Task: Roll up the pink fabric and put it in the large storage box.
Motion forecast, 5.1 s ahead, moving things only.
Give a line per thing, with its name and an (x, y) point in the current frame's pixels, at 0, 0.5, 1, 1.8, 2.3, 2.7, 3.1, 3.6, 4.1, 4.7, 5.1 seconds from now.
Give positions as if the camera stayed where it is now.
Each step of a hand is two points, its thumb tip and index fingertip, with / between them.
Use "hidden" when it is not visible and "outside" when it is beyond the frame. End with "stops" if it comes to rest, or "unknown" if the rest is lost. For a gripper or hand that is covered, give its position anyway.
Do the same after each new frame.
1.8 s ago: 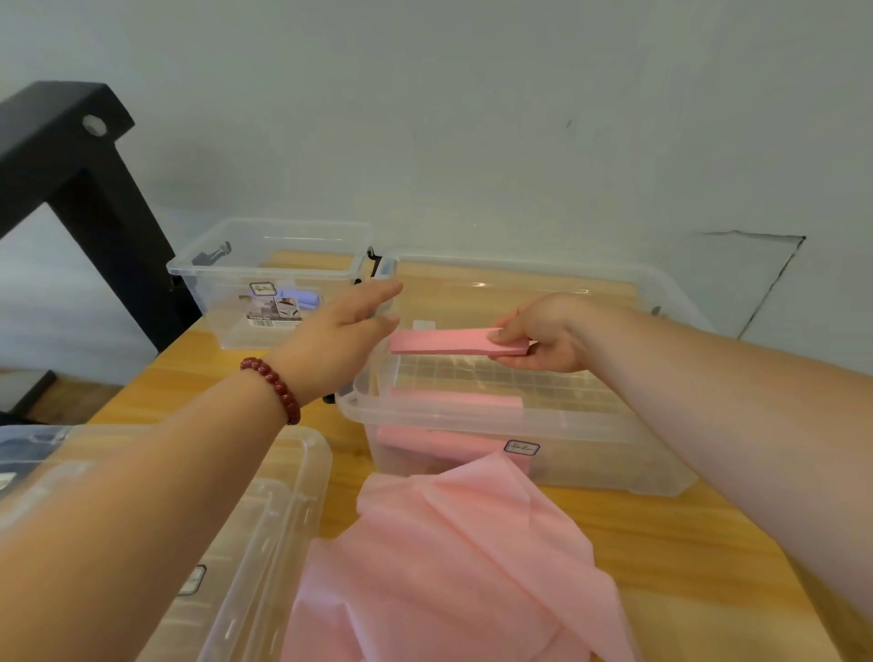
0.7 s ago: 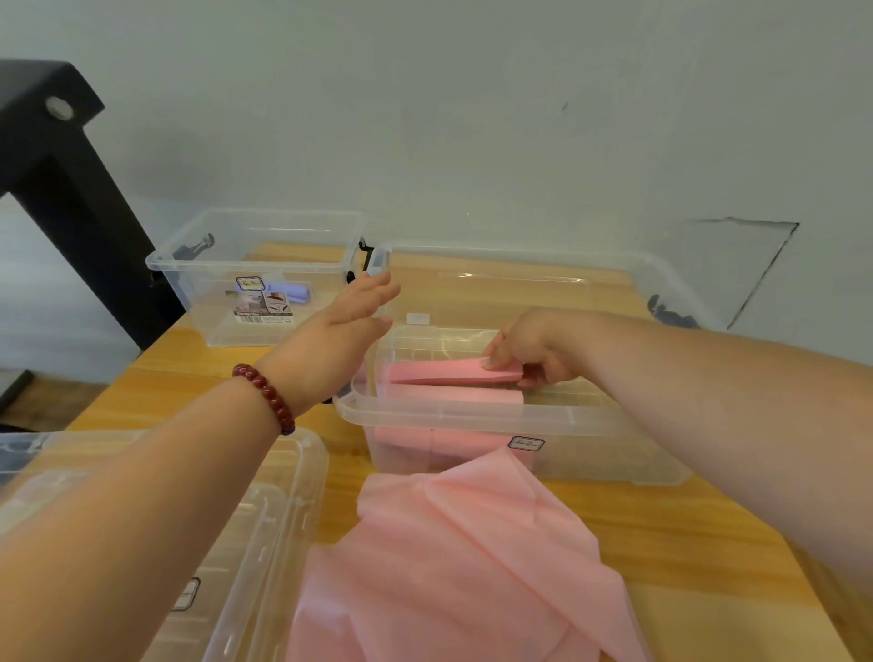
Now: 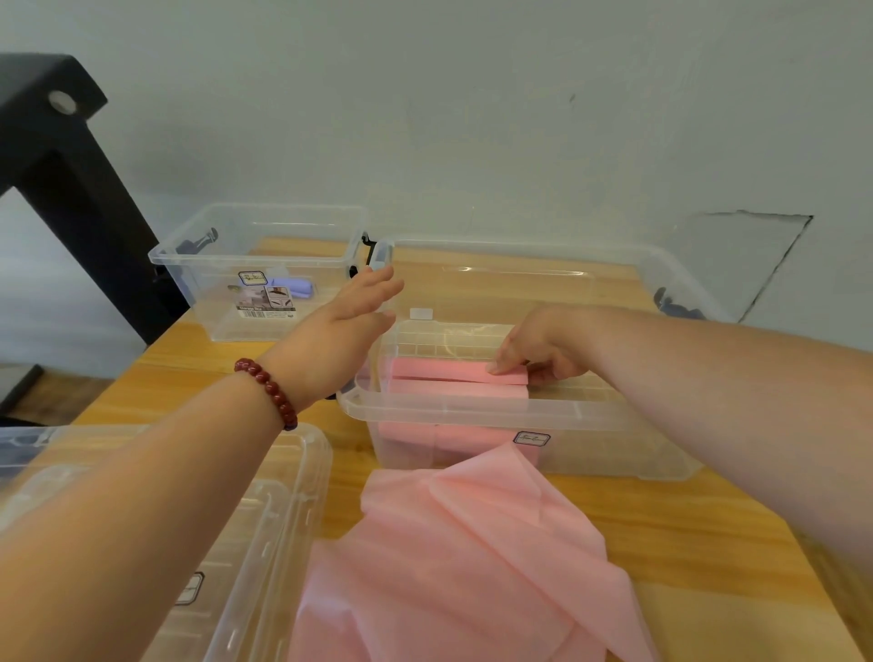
left hand: (388, 308)/(409, 272) (387, 307)/(408, 272) (386, 307)/(407, 272) (389, 307)/(407, 272) (389, 307)/(406, 272) (389, 307)/(404, 273) (390, 309)/(402, 276) (403, 297)/(405, 269) (441, 324)/(452, 293) (513, 560)/(495, 492) (493, 563)/(481, 486)
right hand: (487, 375)/(487, 364) (485, 377)/(491, 370) (492, 383)/(478, 367) (498, 380)/(463, 364) (508, 374)/(466, 362) (500, 375)/(463, 359) (471, 348)/(442, 325) (456, 298)/(445, 287) (476, 334)/(469, 310) (568, 547)/(548, 487) (560, 577)/(538, 528)

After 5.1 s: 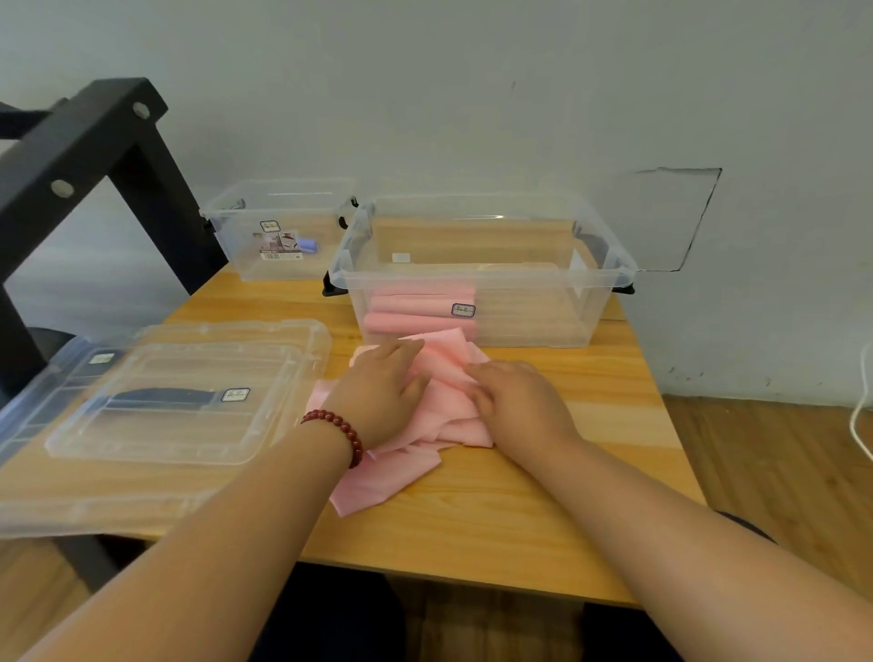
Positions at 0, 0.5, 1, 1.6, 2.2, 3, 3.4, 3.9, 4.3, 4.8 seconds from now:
long pink fabric strip: (426, 410) (442, 399) (447, 383) (448, 366) (433, 385) (434, 397) (459, 379) (459, 398) (472, 364) (464, 379)
left hand: (424, 369)/(422, 335) (447, 330)/(453, 328) (442, 263)/(423, 317) (451, 228)/(433, 268) (444, 232)/(432, 255) (421, 282)/(422, 305) (444, 234)/(445, 244) (437, 273)/(410, 279) (444, 263)/(456, 283) (439, 286)/(417, 274)
right hand: (472, 387)/(463, 366) (510, 316)/(497, 319) (538, 262)/(533, 310) (540, 215)/(538, 230) (525, 233)/(538, 234) (542, 269)/(545, 301) (560, 235)/(571, 223) (525, 296)/(512, 329) (574, 230)/(579, 242) (530, 283)/(539, 312)

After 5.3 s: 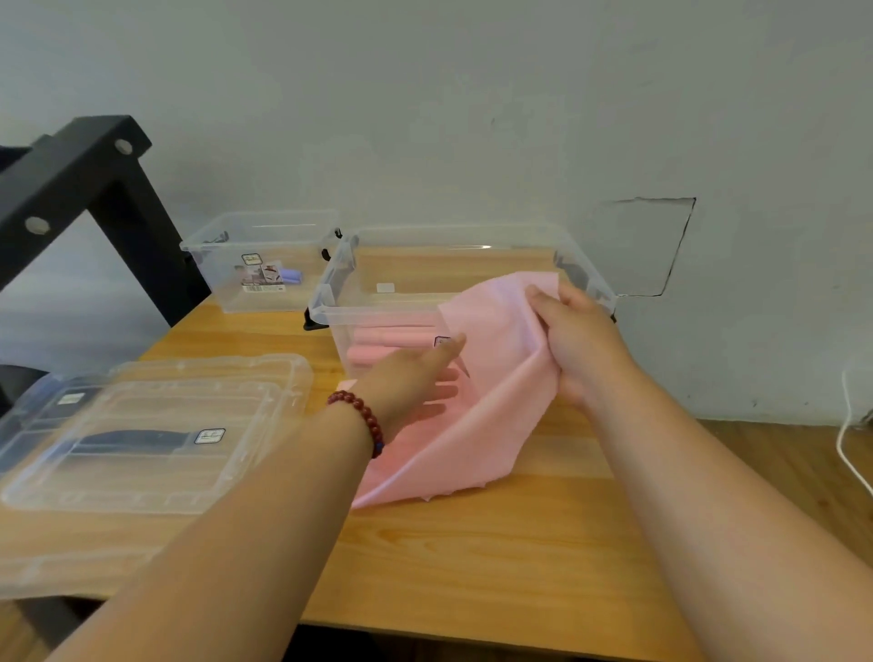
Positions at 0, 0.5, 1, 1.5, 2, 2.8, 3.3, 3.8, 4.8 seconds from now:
long pink fabric strip: (480, 403) (472, 408) (462, 385) (453, 399) (455, 391) (449, 397) (452, 403) (466, 377) (454, 399)
left hand: (464, 334)/(460, 359) (446, 321)/(449, 337) (438, 307)/(439, 295) (424, 323)/(382, 302) (434, 310)/(440, 313) (427, 279)/(391, 255) (426, 355)/(426, 384) (454, 335)/(453, 324) (423, 364)/(422, 389)
right hand: (526, 290)/(515, 286) (532, 307)/(523, 286) (546, 291)/(536, 291) (514, 327)/(511, 341) (511, 326)/(503, 330) (530, 289)/(565, 281) (507, 337)/(502, 347) (535, 292)/(541, 244) (506, 350)/(502, 355)

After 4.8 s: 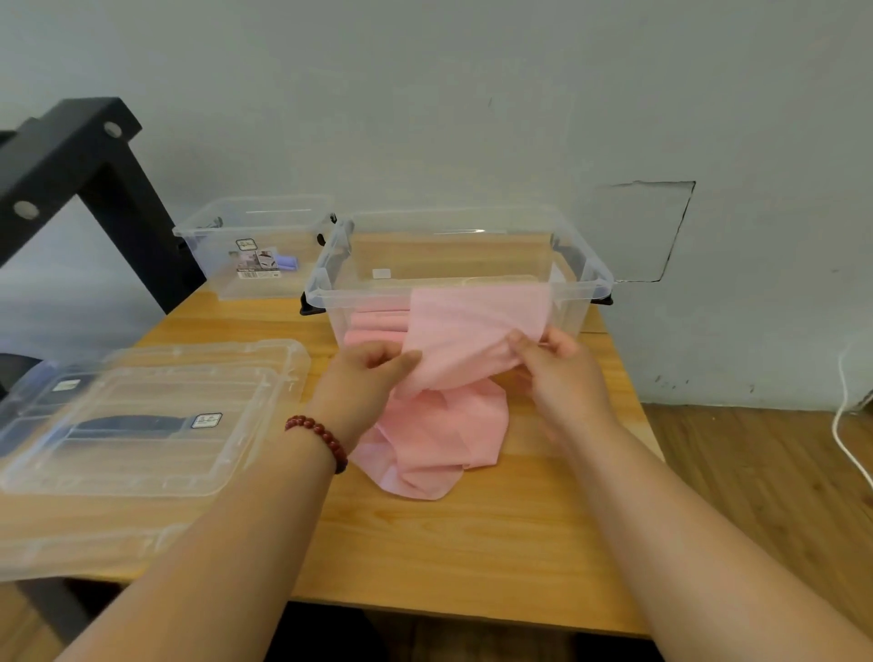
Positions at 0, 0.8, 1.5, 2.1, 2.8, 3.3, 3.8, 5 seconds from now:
long pink fabric strip: (450, 382) (447, 396) (469, 404) (446, 381) (459, 390) (482, 357) (474, 356) (451, 341)
left hand: (419, 347)/(419, 372) (404, 254)/(401, 254) (432, 306)/(440, 318) (411, 266)/(400, 253) (431, 347)/(431, 345) (472, 334)/(472, 325) (401, 274)/(409, 257) (428, 265)/(420, 239)
right hand: (503, 332)/(499, 338) (521, 270)/(553, 258) (535, 270)/(522, 283) (518, 264)/(543, 248) (506, 341)/(507, 339) (536, 273)/(528, 249) (546, 268)/(558, 237) (526, 260)/(532, 232)

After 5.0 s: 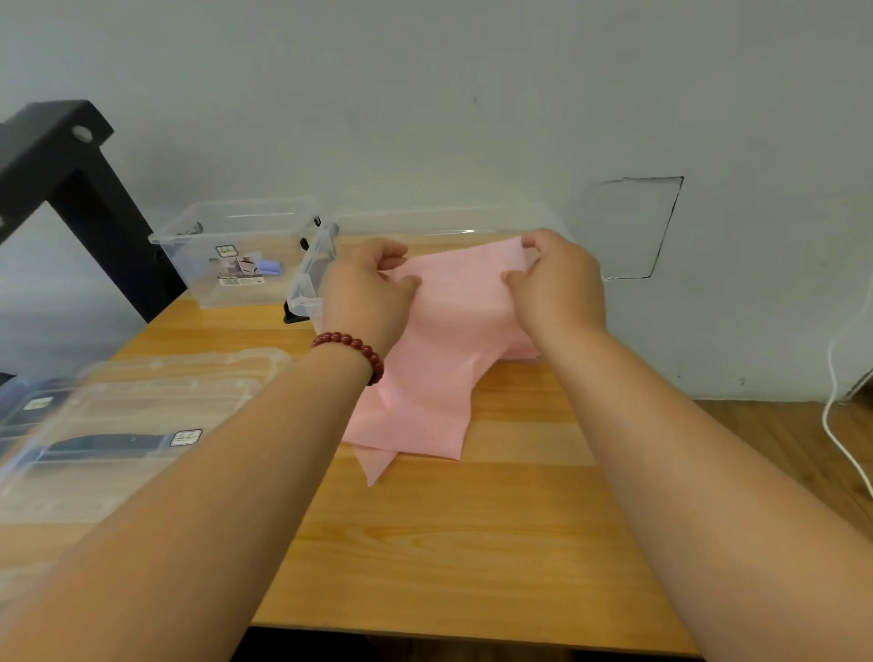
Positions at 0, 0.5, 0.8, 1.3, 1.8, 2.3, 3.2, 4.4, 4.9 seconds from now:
long pink fabric strip: (439, 348) (436, 365) (445, 367) (430, 333) (434, 359) (446, 358) (431, 346) (435, 347) (455, 357)
left hand: (413, 269)/(404, 243) (394, 317)/(383, 325) (406, 331)/(413, 347) (396, 260)/(395, 255) (400, 306)/(393, 330) (421, 302)/(402, 337) (394, 289)/(403, 266) (391, 258)/(407, 281) (389, 251)/(381, 255)
right hand: (514, 263)/(520, 234) (496, 320)/(516, 322) (512, 316)/(505, 323) (527, 266)/(509, 243) (485, 286)/(506, 346) (497, 338)/(487, 310) (453, 356)/(455, 345) (500, 311)/(484, 306) (521, 245)/(510, 267)

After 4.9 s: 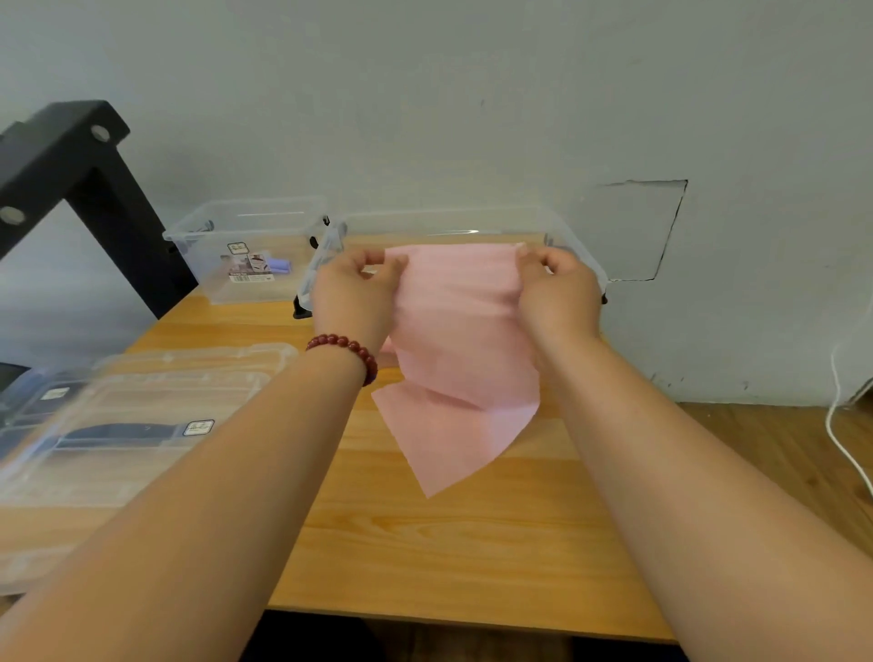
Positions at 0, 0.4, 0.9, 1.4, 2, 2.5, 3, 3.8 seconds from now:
left hand: (398, 248)/(390, 252) (390, 271)/(369, 284) (404, 278)/(407, 302) (407, 302)/(373, 299) (399, 283)/(396, 322) (397, 371)/(398, 382) (402, 412)/(402, 403) (405, 413)/(413, 418)
right hand: (527, 243)/(515, 265) (522, 278)/(541, 257) (518, 274)/(520, 307) (513, 295)/(535, 318) (513, 277)/(528, 315) (511, 369)/(514, 390) (513, 409)/(516, 398) (522, 407)/(516, 415)

